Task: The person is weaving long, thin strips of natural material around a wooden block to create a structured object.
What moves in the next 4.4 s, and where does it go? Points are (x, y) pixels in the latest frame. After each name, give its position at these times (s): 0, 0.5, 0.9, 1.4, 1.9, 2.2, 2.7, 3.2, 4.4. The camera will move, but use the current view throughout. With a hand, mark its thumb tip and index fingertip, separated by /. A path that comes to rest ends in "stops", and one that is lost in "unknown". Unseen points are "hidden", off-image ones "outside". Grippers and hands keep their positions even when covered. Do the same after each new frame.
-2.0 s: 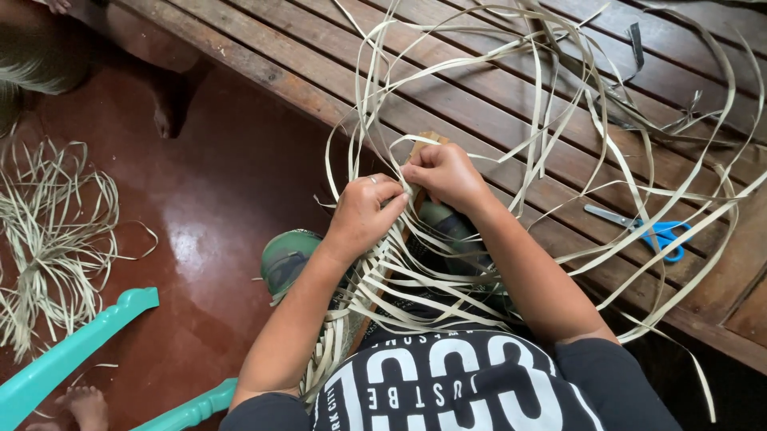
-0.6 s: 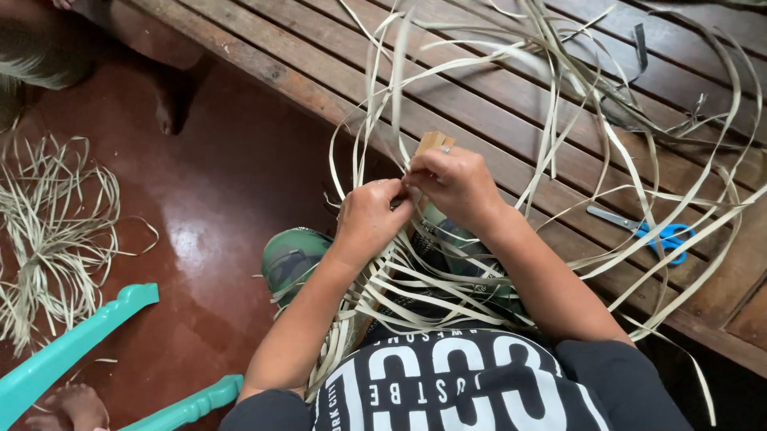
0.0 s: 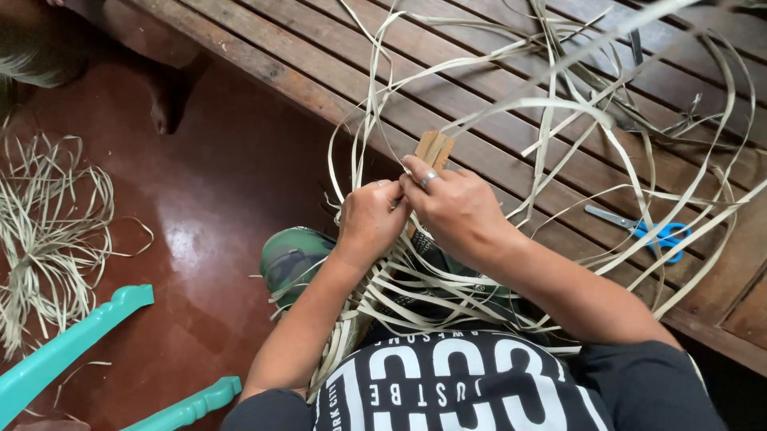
left hand: (409, 198)/(401, 207) (411, 198)/(403, 207) (415, 193)/(407, 212) (419, 197)/(415, 201) (410, 194)/(419, 195) (411, 193)/(417, 194) (411, 195)/(412, 191) (404, 186)/(403, 189) (406, 195)/(412, 191)
right hand: (417, 189)/(408, 183) (422, 165)/(414, 171) (438, 45)/(433, 60) (408, 180)/(414, 168) (419, 225)/(421, 221) (432, 201)/(430, 196) (422, 183)/(419, 183) (430, 230)/(418, 203) (426, 210)/(435, 198)

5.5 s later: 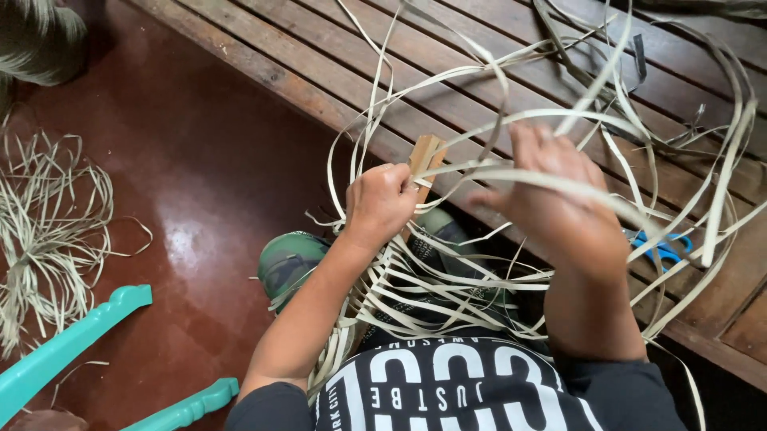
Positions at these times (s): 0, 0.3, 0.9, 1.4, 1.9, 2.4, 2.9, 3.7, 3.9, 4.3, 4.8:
wooden block with pale woven strips: (379, 260) (383, 261) (382, 261) (380, 260) (381, 261) (382, 260) (382, 263) (378, 268) (374, 270) (360, 278) (344, 287)
left hand: (401, 189)/(393, 198) (416, 189)/(402, 196) (411, 188)/(399, 193) (293, 54)/(295, 55) (424, 197)/(413, 193) (409, 166)/(399, 162) (422, 197)/(399, 199) (400, 161)/(402, 161) (334, 69)/(335, 76) (378, 180)/(355, 154) (343, 249)/(348, 254)
right hand: (463, 201)/(522, 126) (418, 234)/(415, 227) (437, 219)/(424, 211) (493, 259)/(472, 252) (407, 194)/(407, 188) (409, 194)/(411, 183) (419, 187)/(419, 199) (661, 264)/(673, 260) (555, 286)/(558, 283) (469, 271)/(464, 258) (383, 234)/(371, 227)

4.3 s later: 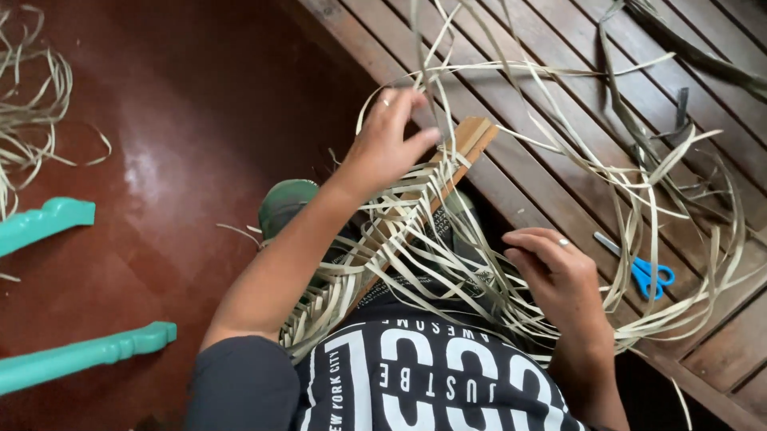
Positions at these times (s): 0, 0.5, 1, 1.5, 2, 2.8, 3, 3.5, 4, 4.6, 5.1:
wooden block with pale woven strips: (392, 236) (370, 242) (364, 244) (363, 244) (363, 244) (372, 235) (363, 236) (356, 248) (363, 251) (374, 243) (383, 246)
left hand: (440, 141)/(425, 108) (375, 204)/(377, 212) (399, 234)/(389, 236) (370, 222)/(372, 216) (382, 213)/(378, 214) (392, 154)/(391, 153) (392, 134)/(394, 126) (428, 173)/(450, 179) (383, 193)/(399, 191) (384, 186)/(372, 181) (419, 229)/(386, 242)
right hand: (504, 252)/(503, 239) (428, 197)/(421, 186) (402, 198)/(395, 177) (412, 180)/(398, 136) (420, 182)/(409, 141) (414, 163)/(410, 137) (411, 165)/(421, 169) (448, 180)/(442, 145) (766, 144)/(760, 151) (462, 247)/(451, 242) (440, 269)/(424, 241)

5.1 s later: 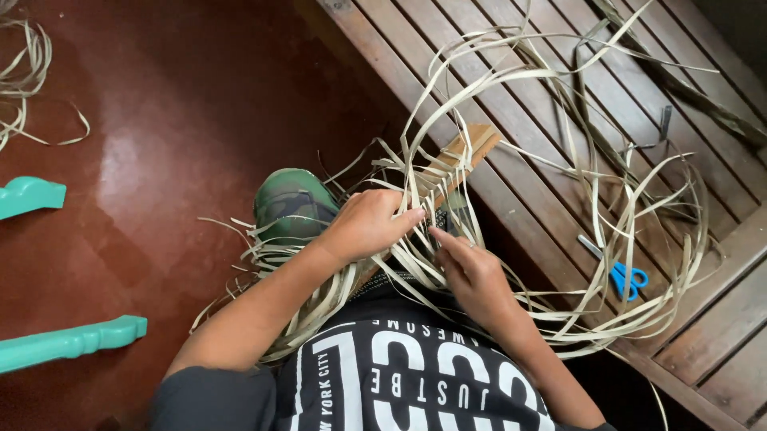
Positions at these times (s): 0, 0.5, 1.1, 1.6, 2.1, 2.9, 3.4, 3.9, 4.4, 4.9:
wooden block with pale woven strips: (387, 230) (391, 233) (399, 238) (398, 238) (399, 238) (402, 237) (404, 227) (401, 224) (388, 232) (388, 229)
left hand: (426, 214)/(390, 227) (423, 214)/(396, 210) (451, 182)/(449, 193) (459, 256)/(455, 226) (465, 224)/(457, 232) (543, 191)/(563, 192) (455, 37)/(463, 44) (517, 73)/(521, 73) (413, 140)/(381, 142) (415, 210)/(389, 224)
right hand: (440, 256)/(427, 227) (471, 249)/(446, 256) (471, 267)/(469, 241) (495, 270)/(542, 207) (591, 307)/(609, 233) outside (522, 184)/(550, 143) (490, 166)/(524, 108) (508, 161)/(514, 144) (476, 189)/(463, 182)

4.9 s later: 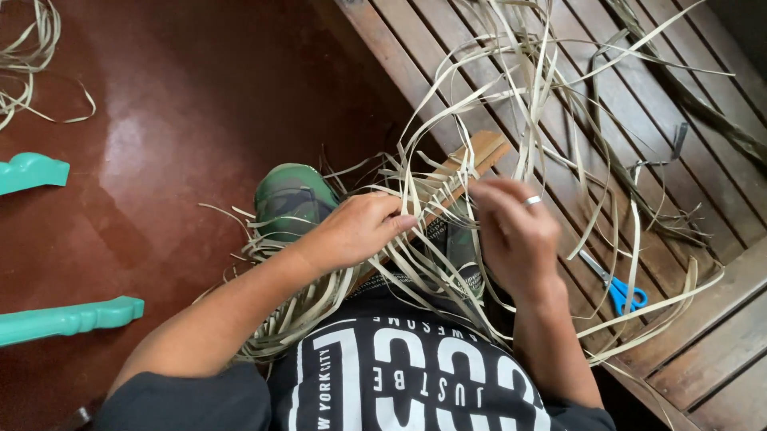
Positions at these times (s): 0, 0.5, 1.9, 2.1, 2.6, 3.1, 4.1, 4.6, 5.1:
wooden block with pale woven strips: (388, 235) (382, 241) (379, 253) (380, 253) (389, 253) (389, 252) (397, 246) stops
left hand: (417, 218)/(389, 230) (396, 238)/(392, 251) (405, 250)/(399, 257) (406, 253)/(402, 261) (408, 252)/(406, 262) (410, 256)/(406, 259) (423, 251)/(421, 259) (422, 266)/(416, 242) (420, 255)/(409, 236)
right hand: (480, 201)/(467, 193) (420, 252)/(428, 235) (443, 271)/(440, 257) (413, 253)/(415, 241) (419, 309)/(428, 306) (417, 275)/(414, 281) (429, 252)/(424, 251) (454, 276)/(470, 264) (440, 275)/(445, 267)

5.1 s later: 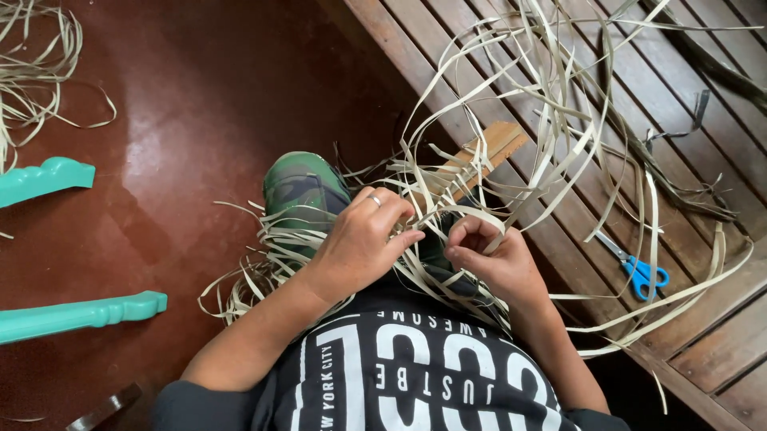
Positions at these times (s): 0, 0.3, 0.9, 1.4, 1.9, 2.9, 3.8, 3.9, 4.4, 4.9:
left hand: (423, 234)/(410, 215) (424, 240)/(419, 206) (405, 221)/(396, 223) (405, 223)/(400, 226) (383, 210)/(401, 207) (426, 231)/(420, 230) (424, 222)/(424, 230) (430, 229)/(426, 224) (421, 211)/(416, 215) (423, 209)/(412, 216)
right hand: (445, 254)/(449, 246) (445, 237)/(446, 226) (418, 246)/(422, 247) (415, 243)/(419, 244) (415, 237)/(416, 240) (442, 231)/(443, 222) (430, 275)/(436, 269) (429, 279)/(435, 268) (429, 247)/(428, 240) (494, 211)/(509, 194)

